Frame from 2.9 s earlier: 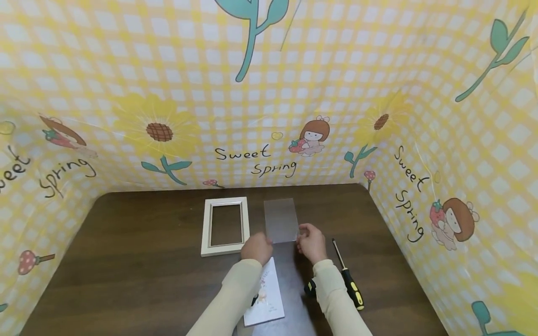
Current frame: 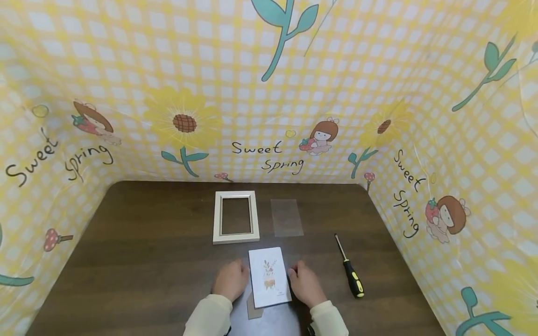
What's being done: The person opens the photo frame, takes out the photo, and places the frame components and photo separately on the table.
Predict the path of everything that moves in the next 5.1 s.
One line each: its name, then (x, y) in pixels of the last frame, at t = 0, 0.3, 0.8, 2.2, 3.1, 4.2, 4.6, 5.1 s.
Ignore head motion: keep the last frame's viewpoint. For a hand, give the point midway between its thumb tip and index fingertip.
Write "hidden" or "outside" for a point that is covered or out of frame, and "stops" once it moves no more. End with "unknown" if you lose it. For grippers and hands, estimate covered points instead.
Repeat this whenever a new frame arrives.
white photo with flower illustration: (269, 276) (269, 276) (269, 277) (303, 279) (299, 278) (279, 273) (264, 276) (250, 275)
brown frame backing board: (253, 311) (253, 310) (254, 311) (294, 309) (291, 275) stops
left hand: (238, 268) (243, 272) (245, 272) (278, 271) (273, 273) (253, 272) (239, 275) (225, 274)
right hand: (282, 268) (274, 273) (274, 273) (308, 275) (304, 272) (286, 274) (272, 275) (259, 275)

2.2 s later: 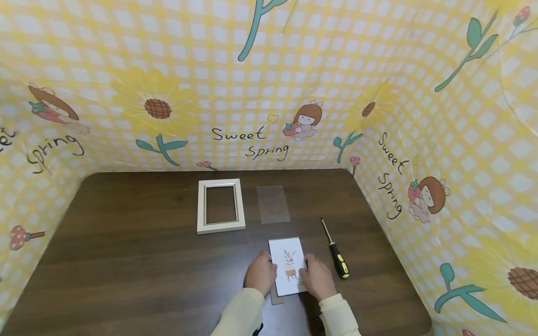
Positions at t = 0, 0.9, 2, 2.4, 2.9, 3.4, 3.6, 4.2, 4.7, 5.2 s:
white photo with flower illustration: (289, 266) (285, 265) (265, 262) (250, 265) (235, 265) (227, 270) (225, 271) (223, 276) stops
brown frame backing board: (276, 298) (269, 266) stops
left hand: (264, 260) (259, 261) (238, 262) (224, 266) (210, 265) (200, 270) (197, 272) (190, 279) (196, 265) (196, 276)
right hand: (294, 262) (290, 260) (272, 262) (258, 264) (244, 264) (236, 268) (233, 269) (233, 273) (225, 259) (224, 266)

